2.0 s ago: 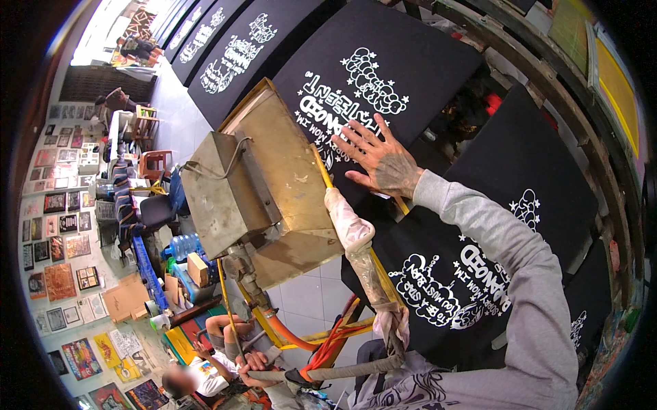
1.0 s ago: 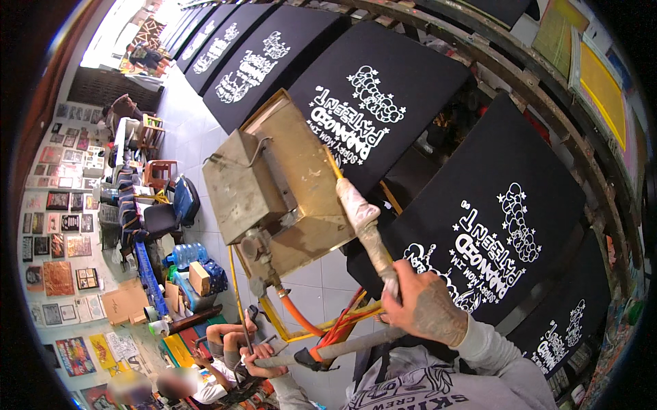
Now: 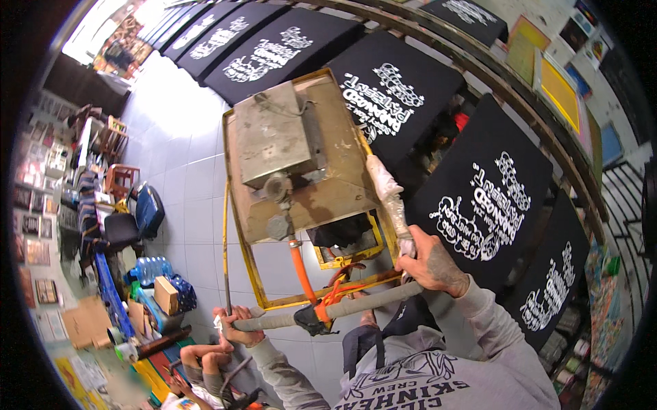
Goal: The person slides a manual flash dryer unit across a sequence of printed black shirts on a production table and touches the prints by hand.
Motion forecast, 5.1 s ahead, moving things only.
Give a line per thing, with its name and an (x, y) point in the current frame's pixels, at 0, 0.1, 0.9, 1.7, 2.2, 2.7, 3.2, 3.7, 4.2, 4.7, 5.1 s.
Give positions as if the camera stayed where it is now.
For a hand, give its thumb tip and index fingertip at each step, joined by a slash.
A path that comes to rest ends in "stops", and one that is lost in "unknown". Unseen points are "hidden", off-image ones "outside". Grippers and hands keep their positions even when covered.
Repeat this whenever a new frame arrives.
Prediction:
yellow-framed metal flash dryer: (300, 184) (296, 188) (255, 201) (235, 175) (227, 141) (222, 117) (217, 107) (234, 118) (241, 104) (230, 100) (242, 89)
left hand: (229, 315)/(223, 314) (216, 316)/(210, 313) (208, 344)/(211, 340) (184, 294)/(180, 291) (168, 252)/(164, 250) (162, 210)/(160, 210) (164, 166)/(170, 169) (178, 130)/(181, 134) (178, 106)/(184, 110) (179, 107)/(183, 110) (189, 103)/(194, 105)
right hand: (400, 260)/(405, 245) (386, 271)/(393, 256) (345, 262)/(354, 247) (319, 227)/(327, 217) (296, 200)/(302, 193) (288, 181)/(291, 172) (293, 150)/(296, 144) (327, 112)/(330, 109) (337, 78)/(343, 84) (317, 87)/(320, 90) (324, 89)/(326, 91)

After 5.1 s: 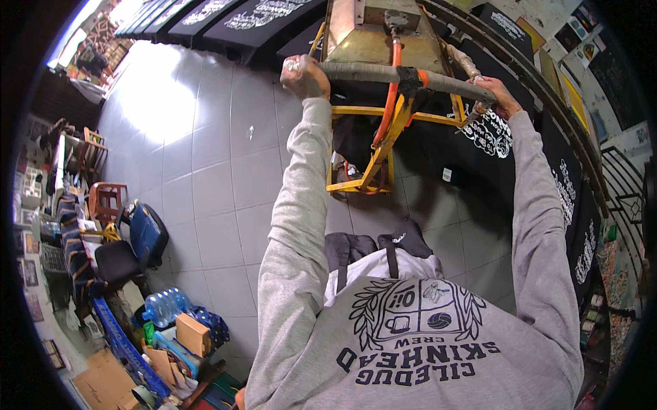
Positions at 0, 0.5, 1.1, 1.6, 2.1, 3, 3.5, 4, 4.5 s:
yellow-framed metal flash dryer: (390, 56) (394, 45) (393, 41) (395, 39) (395, 40) (360, 58) (353, 54) stops
left hand: (304, 56)/(307, 61) (310, 63)/(313, 66) (309, 58)/(313, 63) (307, 54)/(311, 58) (305, 58)/(308, 61) (253, 69)/(251, 71) (247, 70)/(242, 74) (247, 71)/(243, 74) (239, 75)/(237, 83)
right hand: (473, 81)/(466, 83) (469, 82)/(463, 85) (468, 82)/(462, 83) (469, 84)/(463, 86) (472, 98)/(466, 94) (485, 177)/(506, 171) (478, 180)/(498, 174) (479, 181)/(496, 173) (469, 159)/(479, 144)

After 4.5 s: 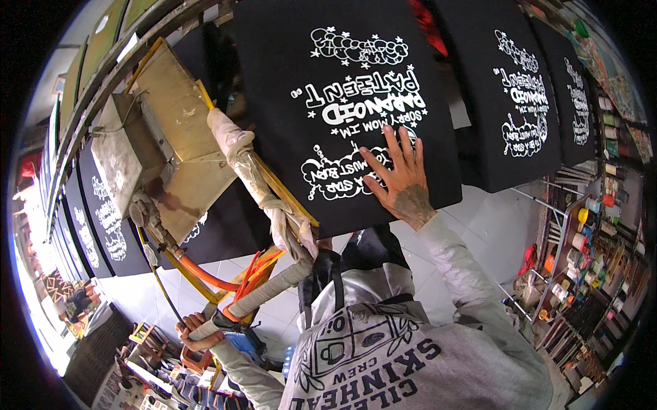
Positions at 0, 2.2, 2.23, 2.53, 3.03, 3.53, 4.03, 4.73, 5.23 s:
right hand: (367, 179)/(365, 149) (325, 227)/(311, 198) (325, 227)/(311, 198) (323, 227)/(311, 198) (349, 221)/(340, 195) (341, 216)/(333, 186) (355, 210)/(350, 182) (367, 195)/(384, 156) (387, 93)/(417, 73)

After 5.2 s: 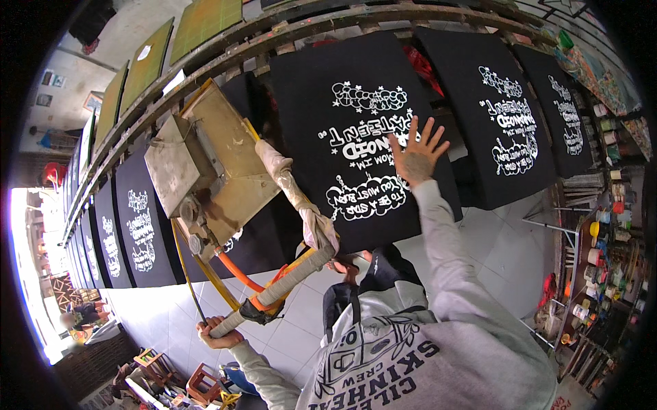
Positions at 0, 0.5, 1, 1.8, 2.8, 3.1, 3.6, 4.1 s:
yellow-framed metal flash dryer: (219, 195) (221, 195) (221, 194) (195, 240) (205, 251) (198, 263) (181, 262) (175, 251)
left hand: (202, 325)/(205, 329) (205, 328)/(206, 330) (205, 324)/(206, 326) (227, 301)/(221, 301) (214, 318)/(212, 319) (195, 323)/(195, 320) (159, 313)/(164, 311) (159, 301)/(160, 302)
right hand: (394, 134)/(416, 116) (390, 101)/(412, 83) (376, 122)/(368, 126) (297, 226)/(301, 194) (325, 258)/(336, 241) (307, 287)/(318, 278) (251, 316)/(263, 315) (241, 328)/(249, 330)

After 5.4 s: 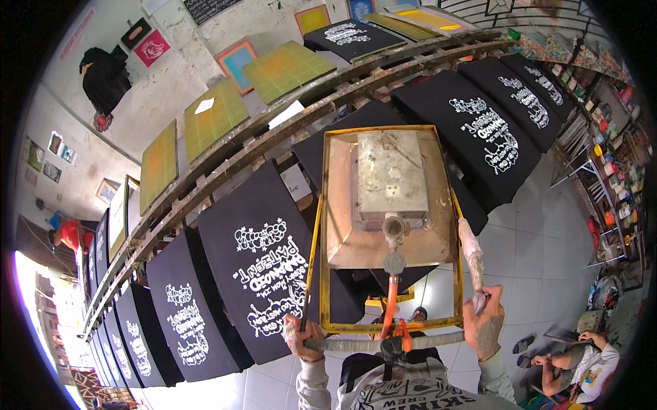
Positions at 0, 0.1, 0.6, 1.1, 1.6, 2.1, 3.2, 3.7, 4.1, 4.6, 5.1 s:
yellow-framed metal flash dryer: (390, 225) (392, 223) (387, 213) (378, 213) (391, 220) (346, 235) (315, 193) (333, 183) (347, 209) (385, 241) (376, 219)
left hand: (301, 327)/(298, 328) (297, 320)/(294, 319) (276, 283)/(281, 280) (269, 261)/(275, 261) (275, 255)/(285, 257) (242, 242)/(253, 230) (270, 283)/(267, 238) (274, 275)/(261, 242) (282, 259)/(265, 235) (338, 289)/(310, 264) (368, 318)/(335, 290)
right hand: (470, 303)/(484, 291) (469, 299)/(483, 288) (460, 275)/(475, 269) (450, 263)/(468, 260) (451, 249)/(471, 246) (477, 308)/(485, 291) (335, 392)/(337, 395) (333, 390)/(333, 395) (345, 378)/(348, 377) (463, 254)/(473, 242) (472, 261)/(474, 242)

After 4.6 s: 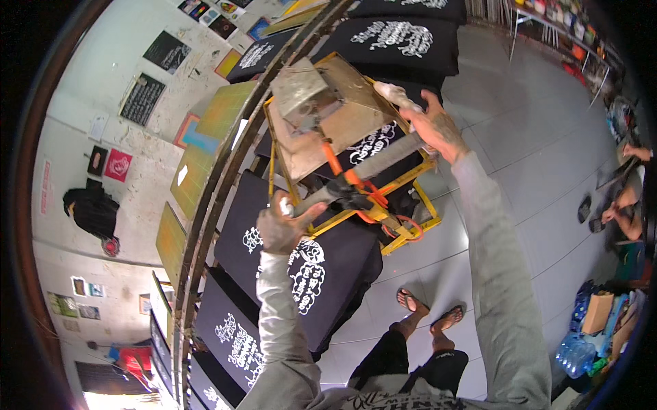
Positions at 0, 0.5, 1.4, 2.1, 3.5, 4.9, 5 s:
yellow-framed metal flash dryer: (331, 138) (319, 133) (329, 134) (328, 125) (320, 120) (343, 155) (348, 158)
left hand: (323, 208)/(289, 203) (362, 213)/(320, 210) (377, 242)/(336, 246) (332, 247)/(332, 268) (323, 223)/(319, 239) (350, 258)/(338, 274) (351, 261)/(338, 279)
right hand: (409, 106)/(418, 98) (433, 114)/(426, 103) (429, 127)/(424, 113) (424, 123)/(424, 110) (413, 115)/(412, 102) (490, 178)/(486, 152) (495, 184)/(493, 158)

